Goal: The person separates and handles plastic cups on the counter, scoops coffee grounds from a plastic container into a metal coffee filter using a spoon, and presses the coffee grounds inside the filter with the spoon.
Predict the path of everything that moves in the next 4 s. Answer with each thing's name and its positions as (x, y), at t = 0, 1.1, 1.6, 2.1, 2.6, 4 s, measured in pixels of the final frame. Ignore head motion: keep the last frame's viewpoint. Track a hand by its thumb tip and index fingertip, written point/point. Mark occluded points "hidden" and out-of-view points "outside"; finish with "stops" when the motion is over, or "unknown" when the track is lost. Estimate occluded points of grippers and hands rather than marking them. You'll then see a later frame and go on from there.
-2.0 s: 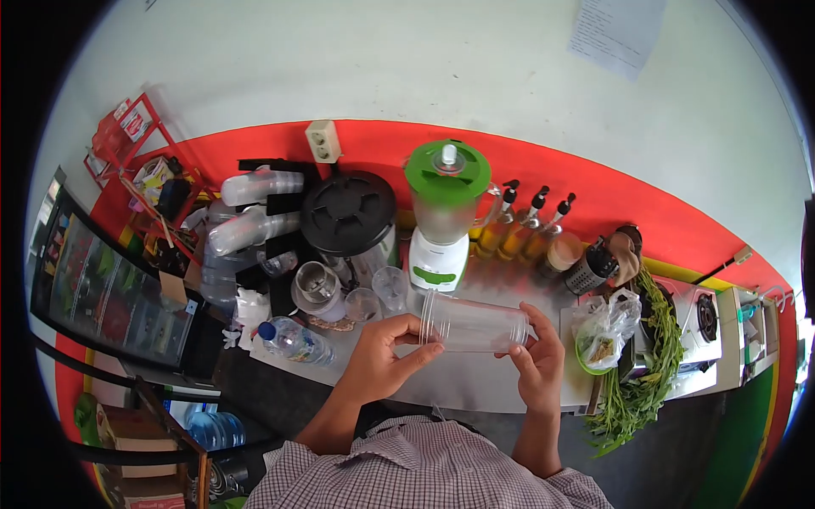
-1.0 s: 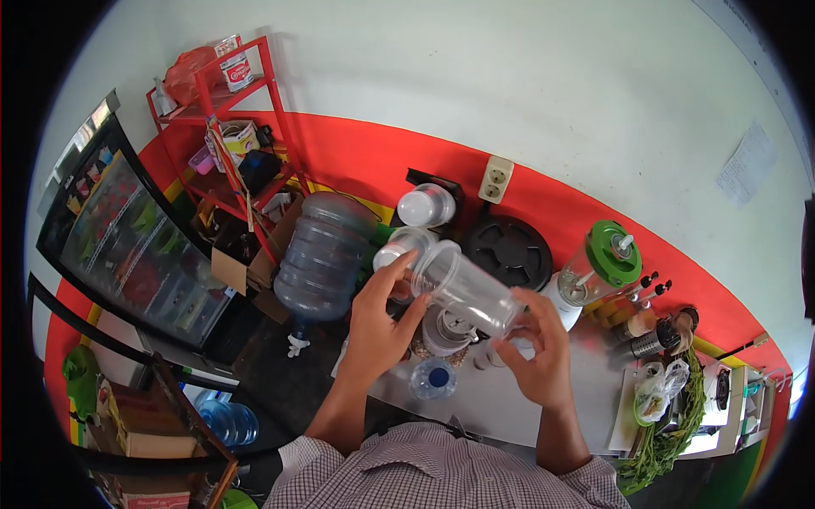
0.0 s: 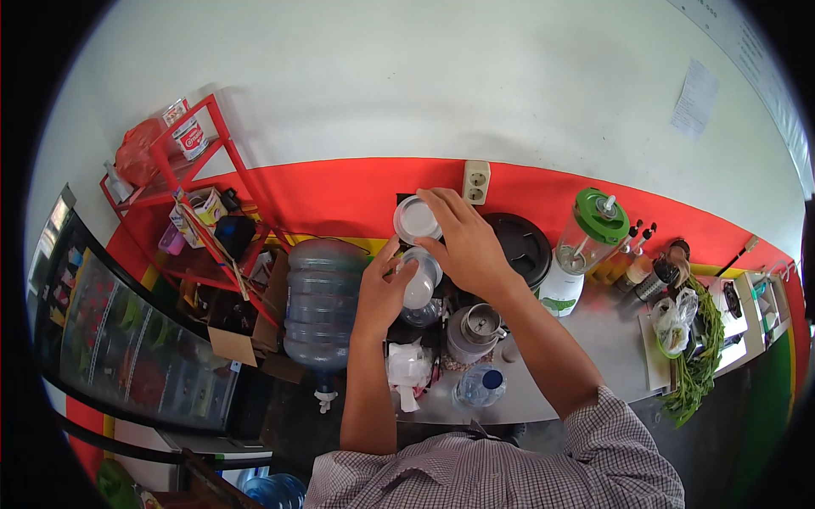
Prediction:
left hand: (416, 261)/(396, 236) (406, 260)/(402, 248) (398, 263)/(407, 254) (393, 294)/(384, 279) (510, 336)/(502, 311) (526, 361)/(504, 333)
right hand: (420, 240)/(423, 192) (415, 253)/(420, 213) (414, 252)/(425, 213) (451, 282)/(457, 238) (540, 341)/(535, 313) (539, 364)/(539, 329)

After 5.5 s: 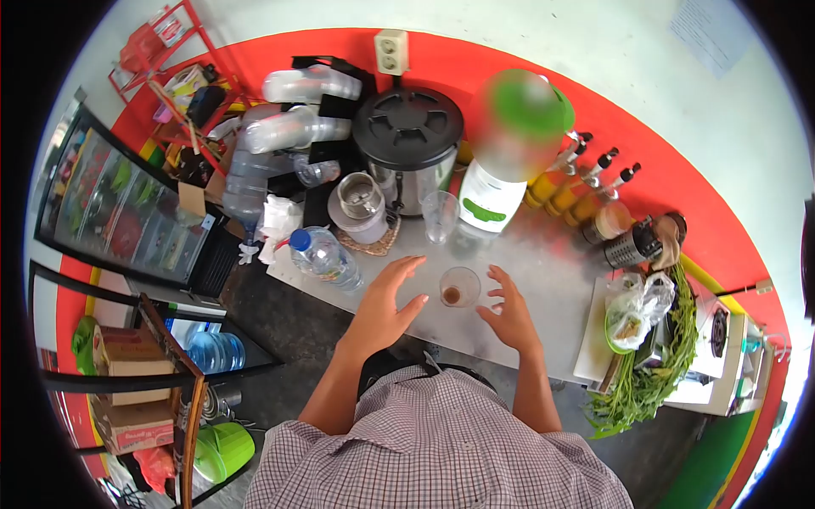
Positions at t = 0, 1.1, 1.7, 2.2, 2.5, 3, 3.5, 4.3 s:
water bottle with blue cap: (323, 256) (304, 254) (298, 249) (303, 252) stops
plastic container of coffee grounds: (362, 223) (357, 221) (360, 219) (352, 222) (356, 239) (394, 278) (389, 284) (388, 291)
round translucent plastic lid: (343, 209) (344, 208) (348, 204) (345, 204) (346, 223) (384, 266) (379, 272) hidden
metal coffee filter with handle: (359, 195) (360, 195) (366, 195) (361, 200) (362, 220) (402, 257) (399, 266) (401, 265)
left hand: (428, 302)/(422, 259) (299, 249)/(294, 228) (292, 255)/(291, 233) (298, 259)/(299, 236) (299, 256)/(300, 233) (291, 254)/(283, 236) (381, 287)/(376, 255) (396, 268)/(392, 261)
right hand: (477, 312)/(492, 268) (346, 244)/(384, 202) (344, 236)/(393, 191) (341, 234)/(382, 197) (344, 255)/(378, 215) (383, 297)/(421, 255) (388, 305)/(431, 259) (397, 295)/(413, 283)

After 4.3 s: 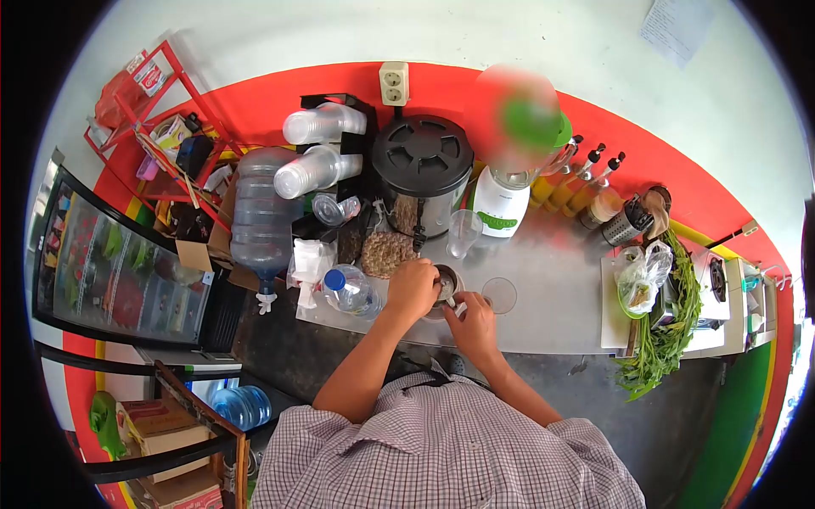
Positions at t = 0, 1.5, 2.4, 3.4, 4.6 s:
round translucent plastic lid: hidden (442, 289) (443, 304) (443, 302) (414, 325)
metal coffee filter with handle: (442, 284) (504, 293) stops
left hand: (439, 287)/(433, 282) (446, 312)/(445, 274) (428, 338)/(459, 283) (442, 341)/(456, 282) (415, 360)/(424, 294)
right hand: (445, 311)/(456, 298) (512, 314)/(507, 322) (444, 347)/(464, 307) (427, 334)/(457, 285) (425, 333)/(457, 286)

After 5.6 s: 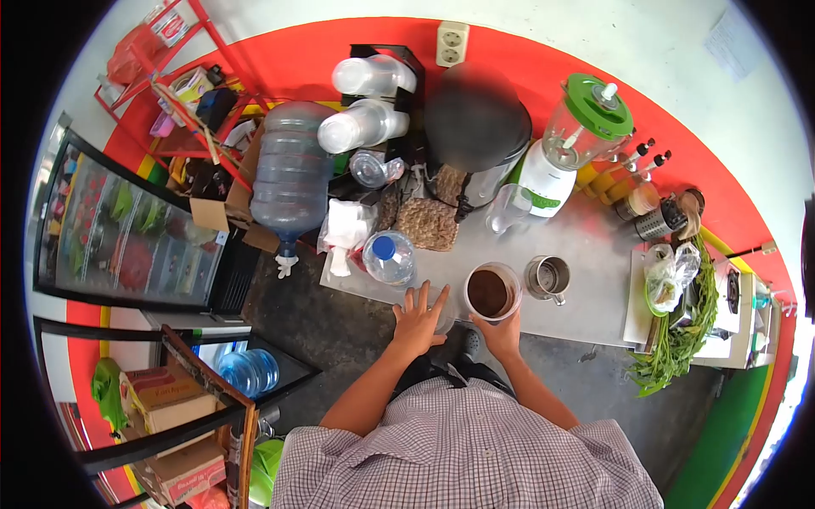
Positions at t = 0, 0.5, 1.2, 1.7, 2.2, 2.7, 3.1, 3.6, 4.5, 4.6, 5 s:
clear glass with brown syrup: (531, 288) (531, 288) (531, 288) (536, 286) (545, 302) stops
round translucent plastic lid: (425, 305) (441, 296) (447, 285) (439, 282) stops
metal coffee filter with handle: (549, 276) (549, 276) (549, 276) (553, 273) (568, 289) stops
long metal spoon: hidden hidden hidden hidden hidden hidden hidden (513, 194) (537, 199) (541, 205) (566, 255)
left hand: (440, 342)/(447, 288) (447, 324)/(455, 274) (453, 312)/(456, 263) (489, 340)/(490, 267) (497, 330)/(489, 267) (500, 312)/(481, 265) (513, 265)/(498, 225) (512, 255)/(508, 213) (518, 252)/(506, 206) (515, 256)/(500, 210) (494, 294)/(483, 256)
right hand: (471, 316)/(509, 284) (475, 327)/(513, 294) (513, 331)/(542, 305) (521, 297)/(536, 273) (536, 306)/(548, 285) (561, 306)/(568, 279) (566, 225)/(566, 214) (517, 194)/(518, 186) (544, 205)/(543, 210) (548, 210)/(547, 214) (588, 273)/(588, 262)

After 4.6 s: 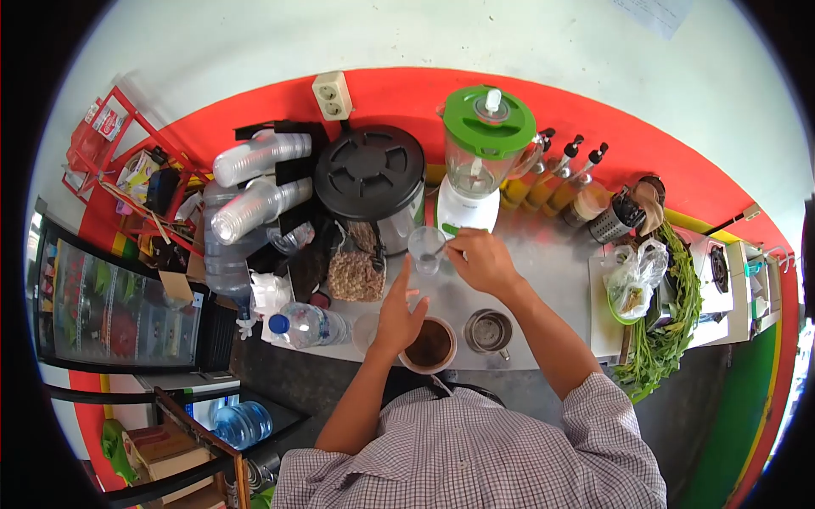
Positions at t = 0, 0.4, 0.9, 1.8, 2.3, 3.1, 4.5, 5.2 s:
plastic container of coffee grounds: (428, 345) (428, 345) (425, 344) (424, 355) (427, 347) (435, 340) (416, 334) (416, 334)
long metal spoon: (442, 248) (453, 308) (433, 350) (434, 364) (453, 368) (525, 343) (523, 343) (509, 354)
left hand: (428, 303)/(406, 258) (415, 343)/(399, 307) (424, 378)/(416, 308) (416, 390)/(418, 333) (422, 383)/(414, 321) (462, 359)/(449, 302) (484, 355)/(487, 312) (476, 351)/(486, 308)
right hand: (450, 252)/(452, 255) (485, 323)/(482, 312) (440, 360)/(439, 349) (445, 373)/(444, 366) (487, 378)/(477, 377) (566, 350)/(556, 357) (522, 345)/(521, 339) (514, 367)/(515, 353)

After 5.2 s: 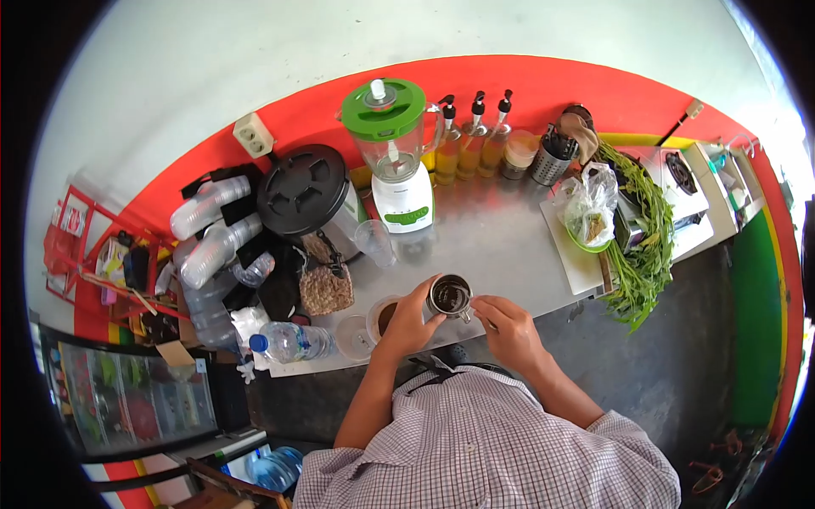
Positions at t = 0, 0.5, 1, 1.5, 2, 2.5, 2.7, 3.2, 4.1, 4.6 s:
long metal spoon: (470, 309) (461, 301) (451, 309) (457, 313) (463, 296) (457, 302) (461, 304) (459, 298) (452, 305) (456, 308)
left hand: (445, 318)/(439, 275) (447, 317)/(440, 270) (451, 318)/(439, 279) (438, 313)/(437, 271) (430, 308)/(427, 269) (449, 316)/(433, 272) (445, 315)/(432, 273) (425, 293)/(430, 277) (434, 273)/(438, 276) (456, 324)/(443, 276)
right hand: (480, 320)/(475, 306) (473, 320)/(464, 305) (466, 337)/(458, 324) (473, 343)/(463, 330) (480, 327)/(470, 310) (475, 325)/(466, 313) (476, 332)/(465, 319) (477, 316)/(468, 305) (468, 331)/(459, 318) (468, 334)/(458, 320)

